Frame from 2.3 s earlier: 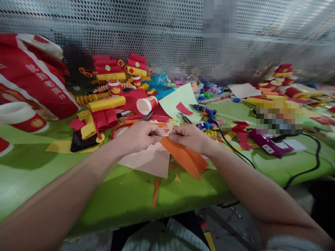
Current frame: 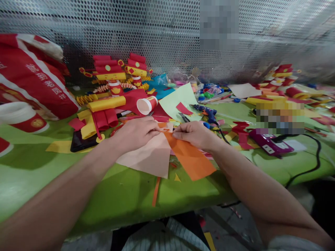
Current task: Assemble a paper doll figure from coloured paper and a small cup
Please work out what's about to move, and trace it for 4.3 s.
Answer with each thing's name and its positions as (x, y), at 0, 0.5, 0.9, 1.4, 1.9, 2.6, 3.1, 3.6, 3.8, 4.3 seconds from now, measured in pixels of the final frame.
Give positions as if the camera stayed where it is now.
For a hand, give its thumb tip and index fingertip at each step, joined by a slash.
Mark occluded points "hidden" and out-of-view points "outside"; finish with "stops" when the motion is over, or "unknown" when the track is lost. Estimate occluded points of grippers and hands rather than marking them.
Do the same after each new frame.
orange paper strip: (189, 157) (186, 160) (189, 158) (184, 161) (179, 160) (176, 161) (173, 157) (172, 156) (172, 157) (169, 153)
left hand: (159, 131)/(156, 135) (157, 135)/(152, 140) (158, 131)/(153, 136) (159, 140)/(154, 146) (156, 135)/(153, 138) (160, 139)/(155, 144) (158, 136)/(154, 141) (158, 139)/(156, 143) (157, 139)/(152, 144) (154, 132)/(153, 137)
right hand: (171, 136)/(173, 141) (170, 139)/(171, 143) (170, 138)/(172, 143) (169, 142)/(170, 145) (169, 144)/(169, 147) (168, 144)/(171, 148) stops

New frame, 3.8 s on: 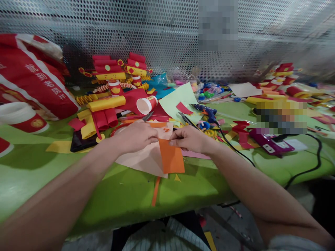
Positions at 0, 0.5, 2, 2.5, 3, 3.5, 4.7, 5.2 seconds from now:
orange paper strip: (172, 157) (169, 153) (178, 143) (181, 119) (171, 110) (168, 115) (171, 116) (174, 113)
left hand: (157, 138)/(152, 144) (153, 131)/(153, 137) (154, 133)/(160, 133) (165, 130)/(160, 136) (175, 138)/(169, 142) (170, 138)/(166, 142) (174, 141)/(167, 143) (172, 140)/(170, 145)
right hand: (169, 145)/(172, 148) (169, 144)/(171, 147) (171, 136)/(172, 132) (186, 112)/(177, 118) (175, 122)/(178, 126) (172, 122)/(175, 129) (175, 119)/(179, 126) (179, 118)/(182, 124)

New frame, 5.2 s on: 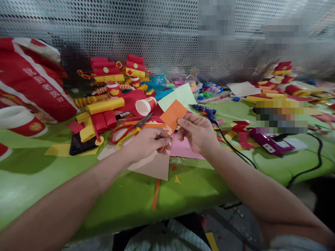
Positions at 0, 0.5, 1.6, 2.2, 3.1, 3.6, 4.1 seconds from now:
orange paper strip: (173, 115) (174, 117) (173, 122) (174, 122) (171, 126) (168, 130) (167, 131)
left hand: (172, 141)/(170, 147) (169, 142)/(165, 145) (168, 141)/(163, 144) (171, 139)/(168, 144) (156, 133)/(154, 140) (164, 133)/(161, 136) (154, 131)/(153, 135)
right hand: (178, 120)/(181, 125) (175, 121)/(180, 126) (174, 122)/(177, 126) (175, 122)/(177, 125) (172, 125)/(174, 125) (170, 129)/(171, 129) (168, 128)/(169, 134)

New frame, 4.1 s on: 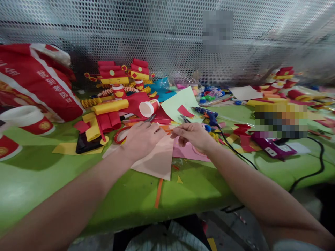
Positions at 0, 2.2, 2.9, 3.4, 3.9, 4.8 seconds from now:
orange paper strip: (171, 132) (181, 121) (188, 114) (187, 115) (178, 117) (170, 128)
stack of yellow and orange paper rolls: (110, 107) (111, 93) (170, 107) (173, 109) (144, 106) (147, 116)
left hand: (158, 132)/(157, 136) (97, 99)/(96, 99) (149, 121)/(147, 123) (150, 121)/(145, 122) (119, 98)/(120, 95) (160, 133)/(159, 132)
right hand: (172, 129)/(172, 135) (180, 120)/(179, 126) (190, 112)/(185, 118) (187, 113)/(184, 116) (180, 121)/(179, 120) (177, 125)/(175, 126)

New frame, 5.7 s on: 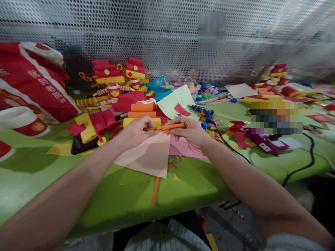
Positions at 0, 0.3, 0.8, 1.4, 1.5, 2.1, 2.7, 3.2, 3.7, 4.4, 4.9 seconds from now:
orange paper strip: (167, 128) (170, 123) (175, 116) (162, 127) (160, 128) (160, 139) (158, 140) (162, 141) (167, 148) (169, 149) (168, 151)
left hand: (157, 131)/(151, 131) (156, 124)/(153, 136) (155, 124)/(152, 136) (148, 115)/(141, 127) (151, 116)/(140, 127) (149, 123)/(142, 132) (152, 127)/(142, 130) (151, 122)/(140, 131) (161, 129)/(144, 138) (162, 131)/(160, 138) (163, 130)/(152, 139)
right hand: (169, 133)/(170, 126) (174, 127)/(173, 124) (186, 116)/(186, 115) (187, 127)/(182, 135) (185, 126)/(180, 137) (171, 144)/(176, 153) (167, 152)/(186, 151) (167, 152)/(187, 145) (163, 135)/(165, 135) (165, 132)/(169, 139) (164, 135)/(165, 141)

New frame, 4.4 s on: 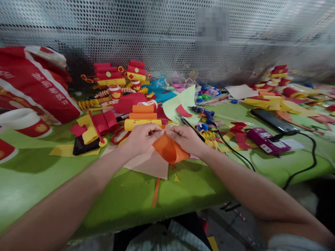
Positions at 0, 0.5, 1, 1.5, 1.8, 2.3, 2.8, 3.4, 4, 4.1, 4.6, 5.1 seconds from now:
left hand: (163, 132)/(160, 139) (164, 131)/(153, 140) (167, 130)/(154, 141) (165, 130)/(156, 141) (164, 131)/(155, 141) (164, 133)/(159, 141) (163, 133)/(157, 141) (166, 134)/(155, 142) (164, 133)/(159, 141) (162, 133)/(158, 141) (161, 134)/(157, 140) (162, 138)/(160, 143)
right hand: (166, 133)/(170, 140) (165, 136)/(166, 143) (165, 136)/(164, 142) (164, 138)/(165, 143) (164, 137)/(167, 145) (164, 138)/(167, 144) (162, 142)/(164, 142) (165, 136)/(167, 144) (165, 138)/(162, 141) (163, 139)/(162, 141) (177, 140)/(169, 151) (172, 157)/(168, 157)

